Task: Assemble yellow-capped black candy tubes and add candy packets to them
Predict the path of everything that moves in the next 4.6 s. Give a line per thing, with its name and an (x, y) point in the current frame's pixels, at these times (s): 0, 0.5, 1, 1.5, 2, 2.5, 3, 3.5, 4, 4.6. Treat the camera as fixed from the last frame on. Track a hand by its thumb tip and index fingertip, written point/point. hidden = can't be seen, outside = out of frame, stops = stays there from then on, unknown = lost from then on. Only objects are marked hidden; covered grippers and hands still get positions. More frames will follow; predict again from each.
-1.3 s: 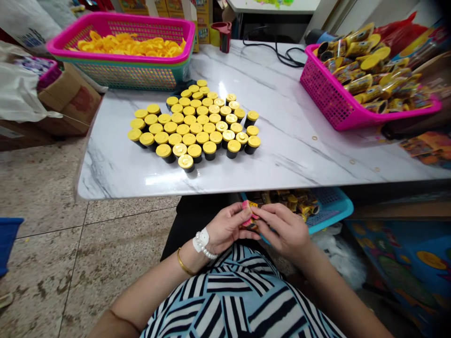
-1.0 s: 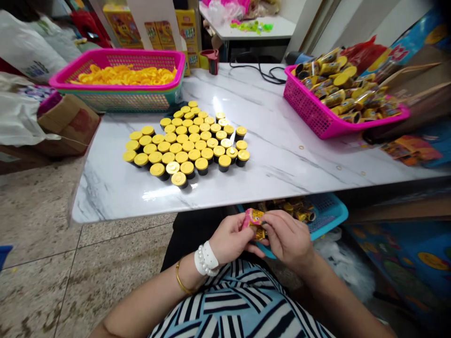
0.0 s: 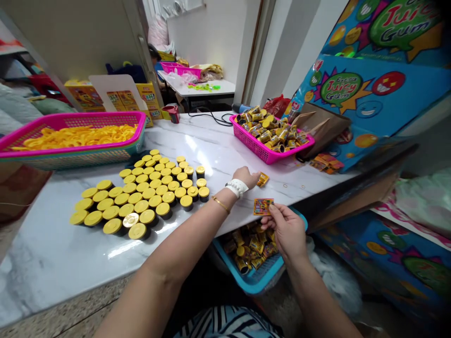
loose stack of yellow-pink candy sleeves: (264, 207) (218, 219) (213, 215) (213, 215) (214, 231) (214, 223) (226, 204) (217, 223) (221, 224) (223, 217)
left hand: (260, 173)/(249, 172) (191, 273)/(202, 260) (205, 266)/(211, 253) (202, 255)/(204, 239) (199, 252)/(198, 233) (209, 233)/(205, 214) (214, 225)/(208, 210) (217, 224)/(217, 223) (214, 225)/(213, 221) (221, 241)/(221, 234)
right hand: (270, 205)/(266, 206) (236, 226)/(222, 221) (231, 217)/(216, 208) (221, 240)/(216, 199) (217, 241)/(210, 221) (223, 226)/(211, 219) (222, 201)/(221, 200) (214, 224)/(214, 226) (220, 217)/(223, 216) (224, 212)/(232, 211)

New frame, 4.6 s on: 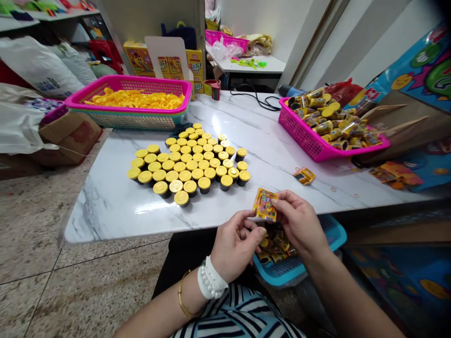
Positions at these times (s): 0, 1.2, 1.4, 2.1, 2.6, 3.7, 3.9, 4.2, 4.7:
loose stack of yellow-pink candy sleeves: (266, 205) (268, 191) (265, 194) stops
yellow printed candy sleeve: hidden hidden hidden hidden hidden hidden (245, 227) (239, 252) (239, 223)
left hand: (264, 228)/(260, 220) (249, 208)/(245, 202) (254, 203)/(248, 195) (245, 211)/(244, 206) (207, 257)/(210, 255) (242, 237)/(244, 241) (248, 230)/(250, 234) (238, 248)/(232, 263) (242, 221)/(238, 234)
right hand: (268, 199)/(275, 201) (270, 188)/(274, 187) (266, 193)/(273, 194) (263, 190)/(267, 187) (265, 205)/(262, 195) (274, 208)/(271, 203) (257, 241)/(253, 236) (244, 255)/(240, 255) (262, 206)/(263, 212)

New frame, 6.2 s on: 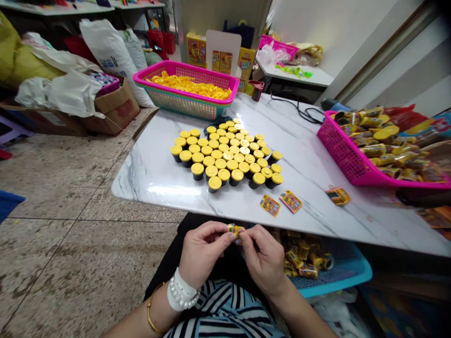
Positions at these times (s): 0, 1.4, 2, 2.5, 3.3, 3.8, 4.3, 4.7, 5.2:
yellow printed candy sleeve: (236, 231) (233, 233) (229, 234) (235, 237) (239, 239) (229, 247) (232, 246) (237, 251) (236, 253)
yellow-capped black tube: (275, 181) (250, 240) (259, 241) (254, 240) (253, 244) (244, 254) (243, 253) (241, 254) (241, 256)
left hand: (235, 234)/(234, 234) (238, 233)/(233, 234) (232, 233)/(230, 235) (237, 233)/(233, 236) (233, 235)/(234, 238) (240, 254)/(239, 244) (245, 255)/(242, 245) (241, 250)/(240, 248) (244, 260)/(244, 256)
right hand: (244, 237)/(240, 244) (254, 240)/(244, 222) (254, 248)/(258, 227) (253, 244)/(256, 233) (247, 249)/(257, 238) (247, 265)/(247, 247) (250, 262)/(250, 242) (250, 262)/(248, 252) (244, 267)/(247, 257)

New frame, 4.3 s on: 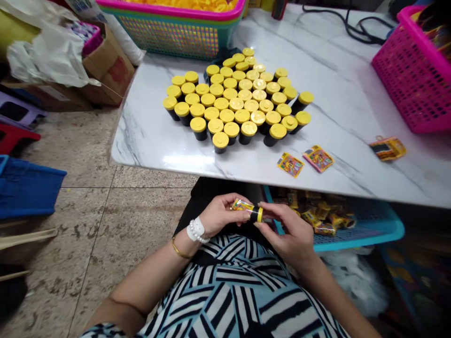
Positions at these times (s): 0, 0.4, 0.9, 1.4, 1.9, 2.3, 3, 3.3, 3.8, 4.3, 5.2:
yellow printed candy sleeve: (242, 207) (247, 212) (247, 213) (247, 219) (245, 219) (244, 221) (245, 222) (248, 225) (250, 222) (252, 221) hidden
yellow-capped black tube: (254, 213) (252, 215) (252, 216) (252, 221) (249, 220) (249, 223) (250, 223) (250, 228) (252, 225) (253, 223) hidden
left hand: (255, 216)/(252, 207) (251, 211)/(251, 208) (255, 220)/(255, 216) (253, 217)/(255, 218) (251, 218)/(252, 210) (253, 227)/(253, 218) (249, 211)/(244, 217) (252, 207)/(246, 219) (252, 210)/(250, 220) (255, 210)/(249, 222) (280, 202)/(273, 208)
right hand: (261, 222)/(262, 204) (261, 222)/(259, 213) (255, 226)/(258, 217) (256, 232)/(257, 214) (256, 225)/(257, 220) (251, 229)/(253, 223) (249, 235)/(255, 218) (253, 231)/(249, 219) (257, 229)/(255, 222) (252, 229)/(252, 218) (294, 165)/(292, 168)

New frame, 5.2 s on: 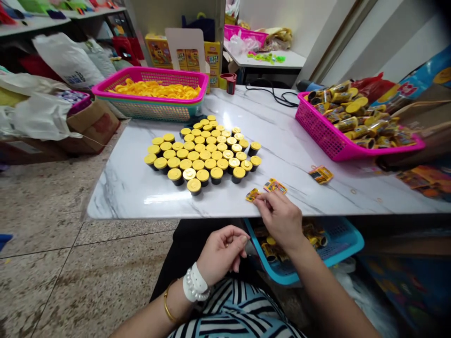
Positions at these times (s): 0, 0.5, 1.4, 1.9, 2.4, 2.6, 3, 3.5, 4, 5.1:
yellow printed candy sleeve: (253, 196) (231, 246) (195, 247) (178, 243) (203, 234) (203, 234) (202, 237) (204, 238) (211, 252) (233, 245)
yellow-capped black tube: (195, 187) (195, 187) (195, 187) (204, 208) (227, 227) (224, 233) (223, 235) (222, 240) (222, 253) (237, 247)
left hand: (250, 236)/(249, 242) (232, 238)/(232, 245) (196, 242)/(196, 247) (179, 240)/(177, 250) (202, 232)/(203, 234) (203, 231)/(205, 232) (203, 231)/(204, 235) (203, 235)/(206, 240) (226, 255)/(225, 244) (239, 250)/(238, 239)
right hand: (258, 199)/(258, 202) (238, 245)/(241, 225) (204, 232)/(204, 225) (197, 214)/(202, 196) (222, 231)/(225, 220) (220, 242)/(226, 226) (218, 240)/(224, 230) (217, 253)/(221, 233) (231, 259)/(221, 245) (241, 250)/(241, 241)

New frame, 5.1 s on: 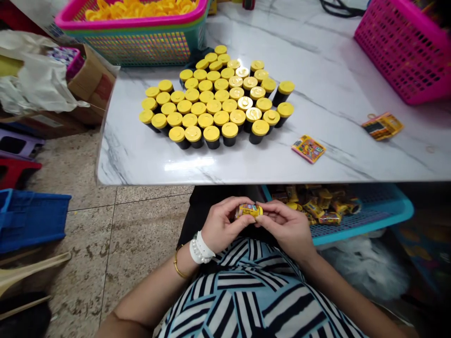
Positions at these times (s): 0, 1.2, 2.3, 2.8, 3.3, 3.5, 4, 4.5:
yellow printed candy sleeve: (248, 211) (238, 216) (248, 225) (263, 218) hidden hidden hidden hidden
yellow printed candy sleeve: hidden hidden hidden hidden hidden (303, 144) (256, 197) (261, 198)
yellow-capped black tube: (253, 212) (244, 217) (250, 227) (264, 222) hidden hidden hidden hidden
left hand: (255, 216)/(254, 204) (244, 219)/(244, 217) (245, 218)/(245, 225) (262, 208)/(266, 224) (283, 222)/(281, 223) (270, 217)/(267, 218) (248, 195)/(248, 198) (238, 197)/(244, 204)
right hand: (258, 216)/(257, 206) (251, 222)/(247, 212) (254, 230)/(252, 224) (269, 227)/(264, 222) (311, 155)/(315, 140) (308, 140)/(304, 140) (258, 203)/(258, 184) (266, 189)/(262, 200)

